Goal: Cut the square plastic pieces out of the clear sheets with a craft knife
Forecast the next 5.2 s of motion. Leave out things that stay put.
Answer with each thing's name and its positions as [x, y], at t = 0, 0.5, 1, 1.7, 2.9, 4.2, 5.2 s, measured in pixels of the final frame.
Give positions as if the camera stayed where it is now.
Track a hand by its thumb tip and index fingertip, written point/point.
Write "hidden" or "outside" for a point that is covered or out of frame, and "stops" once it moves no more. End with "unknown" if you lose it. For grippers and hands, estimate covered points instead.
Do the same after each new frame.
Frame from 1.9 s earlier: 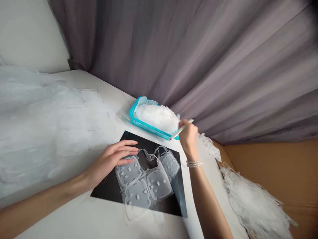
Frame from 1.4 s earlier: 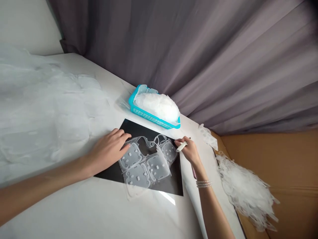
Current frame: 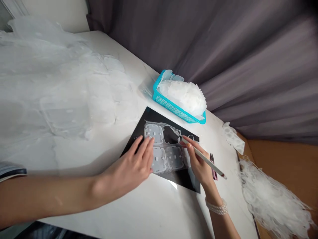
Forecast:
white craft knife: [203, 157] [195, 154] [174, 153] [175, 148] [166, 157] [231, 145] [183, 139]
clear molded plastic sheet: [166, 147] [168, 148] [164, 140] [162, 151] stops
square translucent plastic piece: [154, 133] [153, 133] [145, 130] [147, 125] [147, 125] [182, 125] [145, 135]
left hand: [151, 167]/[154, 147] [144, 167]/[153, 157] [143, 169]/[147, 151] [147, 155]/[147, 137] [145, 156]/[143, 137] [159, 143]/[157, 141] [152, 127]/[157, 131]
right hand: [187, 144]/[183, 137] [172, 143]/[168, 139] [152, 148]/[145, 146] [154, 140]/[148, 137] [150, 144]/[144, 139] [209, 133]/[208, 127] [172, 123]/[181, 132]

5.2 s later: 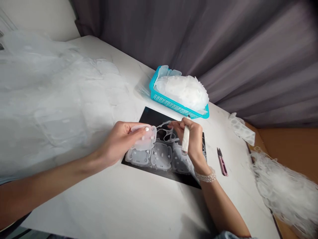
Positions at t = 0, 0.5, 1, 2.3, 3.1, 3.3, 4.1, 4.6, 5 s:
white craft knife: [186, 137] [193, 140] [199, 142] [202, 146] [203, 146] [197, 152] [195, 71] [249, 185] [223, 195]
clear molded plastic sheet: [163, 151] [163, 151] [163, 151] [163, 151] [163, 151] [163, 151] [163, 151] [188, 159] [174, 141]
square translucent plastic piece: [144, 137] [146, 133] [152, 132] [156, 136] [157, 134] [157, 133] hidden hidden hidden
square translucent plastic piece: [198, 163] [198, 163] [198, 163] [198, 163] [198, 163] [198, 163] [198, 163] [201, 164] [197, 155]
left hand: [151, 128]/[156, 131] [141, 121]/[154, 121] [143, 121]/[153, 124] [148, 127]/[151, 116] [149, 129]/[153, 125] [147, 128]/[151, 125] [147, 121]/[151, 120] [173, 149]/[181, 144] [183, 160]/[192, 156]
right hand: [172, 122]/[183, 130] [161, 131]/[179, 136] [163, 130]/[184, 135] [174, 131]/[186, 139] [176, 129]/[189, 137] [173, 137]/[185, 144] [195, 64]/[199, 70] [243, 166]/[218, 160] [212, 170]/[202, 160]

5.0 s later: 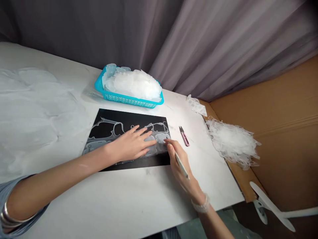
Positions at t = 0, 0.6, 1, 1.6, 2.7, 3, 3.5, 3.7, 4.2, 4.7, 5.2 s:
white craft knife: [180, 163] [181, 143] [176, 146] [175, 152] [226, 143] [240, 152] [188, 132] [186, 134] [182, 136] stops
square translucent plastic piece: [162, 139] [160, 131] [159, 131] [159, 131] [195, 130] [209, 134] [159, 130] [154, 131] [152, 133] stops
left hand: [148, 148]/[156, 142] [150, 145]/[156, 137] [150, 145]/[156, 138] [150, 146]/[157, 138] [147, 145]/[156, 137] [148, 144]/[157, 138] [146, 130]/[147, 148] [143, 130]/[147, 138] [149, 138]/[149, 142] [143, 133]/[148, 142] [146, 141]/[150, 143]
right hand: [169, 146]/[163, 142] [166, 132]/[164, 127] [160, 137]/[157, 137] [161, 141]/[157, 142] [209, 131]/[202, 128] [226, 136]/[222, 134] [177, 124]/[170, 120] [174, 126]/[168, 123] [170, 128]/[168, 125] stops

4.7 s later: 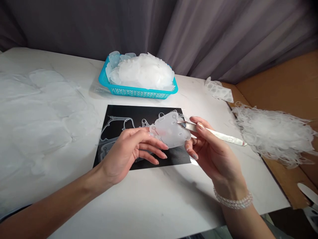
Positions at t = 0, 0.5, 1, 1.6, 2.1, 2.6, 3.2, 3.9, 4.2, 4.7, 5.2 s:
white craft knife: [212, 133] [208, 133] [206, 134] [206, 133] [218, 146] [200, 127] [193, 127] [180, 44] [186, 110] [219, 104] [187, 137]
clear molded plastic sheet: [135, 127] [135, 127] [135, 127] [135, 127] [135, 127] [135, 127] [135, 127] [135, 127] [137, 143] [139, 139] [133, 126]
square translucent plastic piece: [170, 130] [170, 133] [170, 135] [172, 133] [159, 151] [158, 139] [158, 137] hidden hidden hidden hidden
square translucent plastic piece: [164, 135] [164, 135] [164, 135] [164, 135] [164, 135] [164, 135] [164, 135] [164, 135] [164, 135] [165, 132] [164, 128]
left hand: [157, 132]/[164, 142] [162, 141]/[166, 143] [165, 142]/[166, 146] [164, 143]/[167, 148] [155, 135]/[161, 130] [151, 129]/[154, 117] [145, 122]/[152, 115] [134, 122]/[141, 112] [136, 119]/[140, 119] [147, 132]/[153, 117] [152, 155]/[160, 139]
right hand: [195, 123]/[192, 119] [193, 123]/[191, 119] [192, 124]/[190, 121] [194, 123]/[191, 120] [190, 156]/[180, 157] [179, 134]/[171, 137] [170, 135]/[168, 137] [172, 62]/[171, 72] [184, 116]/[185, 117] [206, 99]/[195, 108] [163, 132]/[160, 135]

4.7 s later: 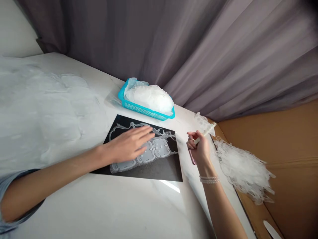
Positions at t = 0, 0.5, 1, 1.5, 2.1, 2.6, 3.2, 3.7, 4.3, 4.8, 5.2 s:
white craft knife: [204, 134] [178, 155] [174, 167] [162, 173] [216, 153] [207, 157] [193, 163] [190, 163] [194, 162] [191, 169] [195, 167]
clear molded plastic sheet: [143, 146] [138, 136] [139, 138] stops
square translucent plastic piece: [160, 147] [158, 143] [157, 145] [159, 144] [185, 146] [158, 148] [153, 152] [154, 153] [151, 145] [152, 152] [152, 152]
left hand: [146, 144]/[154, 133] [145, 166]/[155, 153] [144, 169]/[153, 156] [144, 172]/[152, 157] [141, 171]/[153, 155] [159, 140]/[167, 156] [159, 155]/[156, 162] [158, 152]/[158, 155] [159, 142]/[160, 142] [153, 142]/[163, 142] [153, 142]/[164, 144]
right hand: [195, 128]/[186, 133] [159, 147]/[155, 150] [157, 153]/[153, 157] [154, 152]/[150, 146] [197, 144]/[193, 142] unknown

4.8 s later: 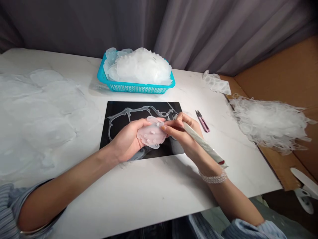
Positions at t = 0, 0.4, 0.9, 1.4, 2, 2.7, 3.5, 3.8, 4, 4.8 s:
white craft knife: [201, 141] [206, 138] [204, 138] [212, 140] [213, 137] [212, 142] [196, 72] [183, 89] [197, 120] [225, 114]
clear molded plastic sheet: [141, 118] [141, 118] [141, 118] [141, 118] [141, 118] [141, 118] [141, 118] [141, 118] [142, 135] [150, 122]
square translucent plastic piece: [152, 133] [153, 133] [154, 132] [161, 123] [165, 122] [156, 126] [181, 44] hidden hidden hidden
left hand: [151, 121]/[163, 119] [152, 122]/[165, 120] [146, 112]/[164, 119] [149, 117]/[158, 122] [152, 119]/[159, 124] [148, 121]/[149, 104] [127, 100]/[134, 92] [120, 94]/[124, 86] [129, 101]/[133, 89] [147, 130]/[154, 129]
right hand: [163, 125]/[182, 128] [174, 117]/[187, 126] [166, 125]/[183, 128] [175, 119]/[193, 126] [178, 118]/[194, 124] [179, 121]/[192, 129] [183, 48]/[195, 57] [170, 73]/[177, 78] [181, 108]/[190, 111] [201, 101]/[189, 107]

